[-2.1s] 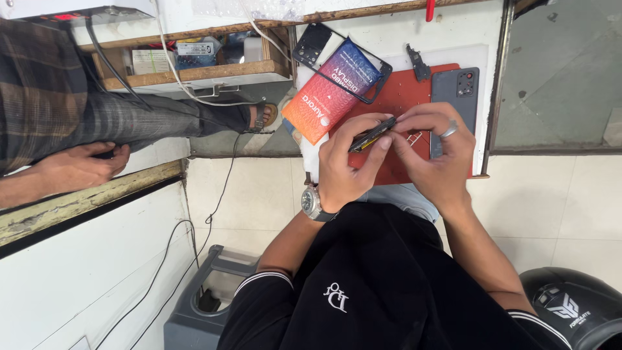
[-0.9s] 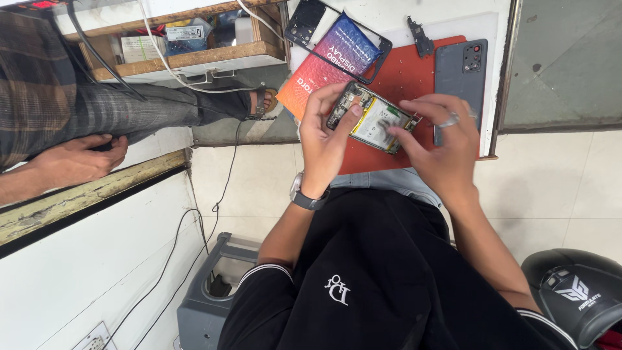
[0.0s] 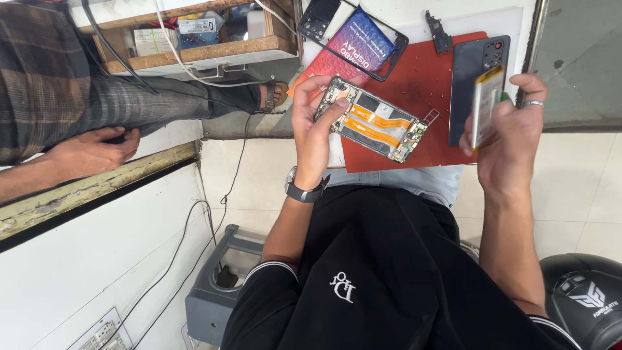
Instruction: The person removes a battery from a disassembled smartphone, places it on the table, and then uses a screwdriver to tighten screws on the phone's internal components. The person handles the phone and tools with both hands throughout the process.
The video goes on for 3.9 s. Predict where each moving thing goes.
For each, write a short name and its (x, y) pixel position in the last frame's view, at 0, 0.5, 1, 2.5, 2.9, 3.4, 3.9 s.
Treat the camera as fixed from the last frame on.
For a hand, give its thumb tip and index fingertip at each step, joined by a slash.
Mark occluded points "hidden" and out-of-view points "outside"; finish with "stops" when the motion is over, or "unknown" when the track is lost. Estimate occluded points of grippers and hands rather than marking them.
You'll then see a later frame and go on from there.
opened smartphone chassis: (372, 121) (370, 128) (380, 123) (381, 131) stops
white phone battery with yellow edges: (487, 107) (457, 84) (496, 66) hidden outside stops
left hand: (343, 100)/(331, 78) (367, 104)/(365, 77) (371, 111)/(373, 97) (379, 126)/(374, 117) (381, 125)/(376, 113) (389, 120)/(384, 112) (384, 123)/(376, 111)
right hand: (502, 100)/(517, 83) (460, 104)/(492, 85) (496, 97)/(532, 77) outside outside outside (479, 28)/(476, 29)

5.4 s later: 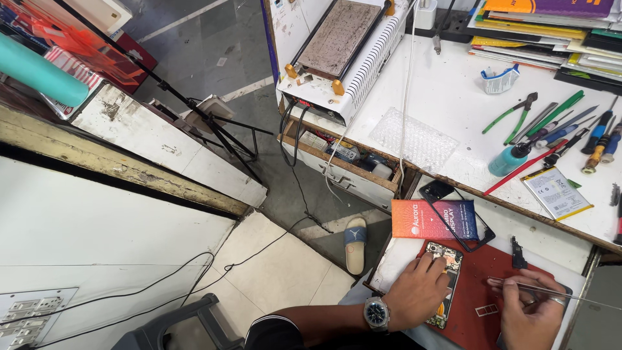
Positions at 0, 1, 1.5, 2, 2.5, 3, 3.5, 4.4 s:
long metal tweezers: (549, 292) (530, 282) (523, 283) (505, 283) (500, 279) (504, 279) (504, 280) (499, 276)
left hand: (447, 294)/(443, 279) (437, 293)/(445, 268) (437, 286)/(445, 259) (438, 292)/(449, 265) (435, 288)/(448, 261) stops
right hand: (511, 281)/(529, 277) (490, 276)/(507, 270) (482, 269)/(497, 268) (476, 269)/(488, 269) (470, 264)/(482, 265) (470, 261)/(483, 263) (472, 263)/(484, 265) (467, 262)/(479, 263)

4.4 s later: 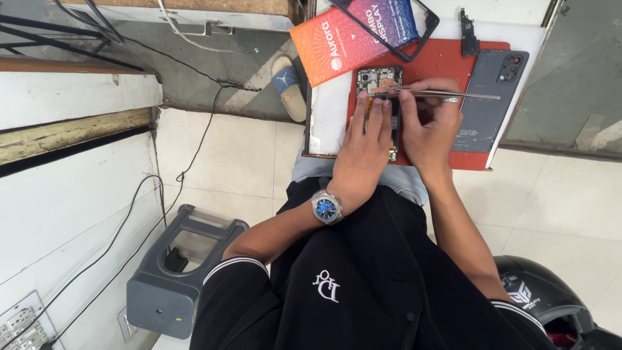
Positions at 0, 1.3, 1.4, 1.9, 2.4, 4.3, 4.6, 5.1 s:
left hand: (376, 143)/(384, 104) (376, 144)/(385, 105) (376, 145)/(385, 105) (375, 144)/(385, 106) (375, 145)/(386, 105) (399, 149)/(381, 102) (401, 150)/(387, 102) (402, 153)/(385, 101)

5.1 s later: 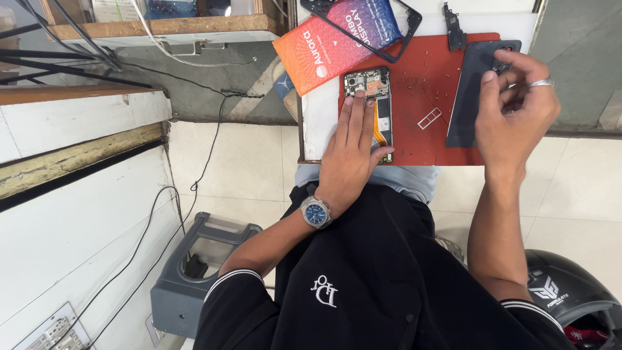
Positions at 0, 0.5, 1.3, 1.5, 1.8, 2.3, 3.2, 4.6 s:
left hand: (393, 150)/(369, 101) (392, 150)/(364, 100) (368, 144)/(364, 105) (367, 147)/(364, 106) (379, 151)/(366, 106) (381, 152)/(366, 108) (383, 148)/(367, 102) (353, 120)/(347, 100)
right hand: (492, 79)/(499, 61) (438, 92)/(433, 85) (381, 131)/(377, 99) (382, 136)/(376, 97) (385, 131)/(372, 102) (387, 132)/(371, 103) (396, 131)/(383, 98) unknown

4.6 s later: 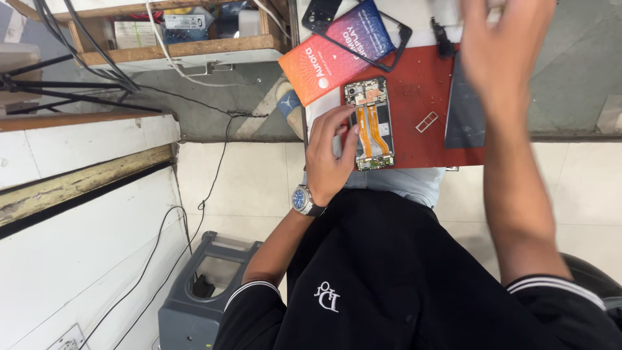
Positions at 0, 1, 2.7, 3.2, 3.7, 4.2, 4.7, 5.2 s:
small black speaker module: (443, 39) (443, 39) hidden (459, 40) (437, 89) (377, 163) stops
left hand: (354, 129)/(349, 110) (359, 133)/(346, 108) (360, 131)/(349, 104) (362, 130)/(349, 102) (369, 130)/(365, 111) (350, 139)/(348, 126) (357, 161)/(351, 133) (362, 165)/(349, 135)

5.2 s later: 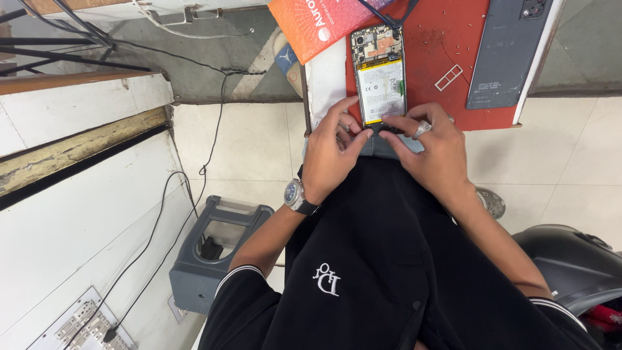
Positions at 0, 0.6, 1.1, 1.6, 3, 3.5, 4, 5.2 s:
opened smartphone chassis: (381, 78) (381, 78) (381, 78) (381, 78) (373, 80) (388, 84) (352, 76) (350, 58)
white phone battery with yellow edges: (382, 91) (382, 91) (382, 91) (382, 91) (376, 94) (390, 98) (359, 93) (358, 67)
small black speaker module: (383, 127) (382, 127) (381, 127) (382, 125) (380, 131) (392, 139) (379, 129) (379, 102)
black plastic phone midframe: (383, 3) (383, 3) (383, 3) (383, 3) (383, 3) (383, 3) (383, 3) (349, 56)
left hand: (369, 133)/(353, 98) (369, 140)/(365, 120) (368, 140)/(367, 122) (366, 135)/(366, 125) (364, 135)/(350, 97) (375, 146)/(366, 111) (361, 127)/(355, 124) (328, 97)/(353, 99)
right hand: (386, 134)/(390, 118) (382, 137)/(392, 114) (391, 129)/(396, 118) (394, 126)/(399, 117) (375, 138)/(396, 107) (395, 138)/(391, 126) (378, 99)/(391, 101) (355, 117)/(388, 51)

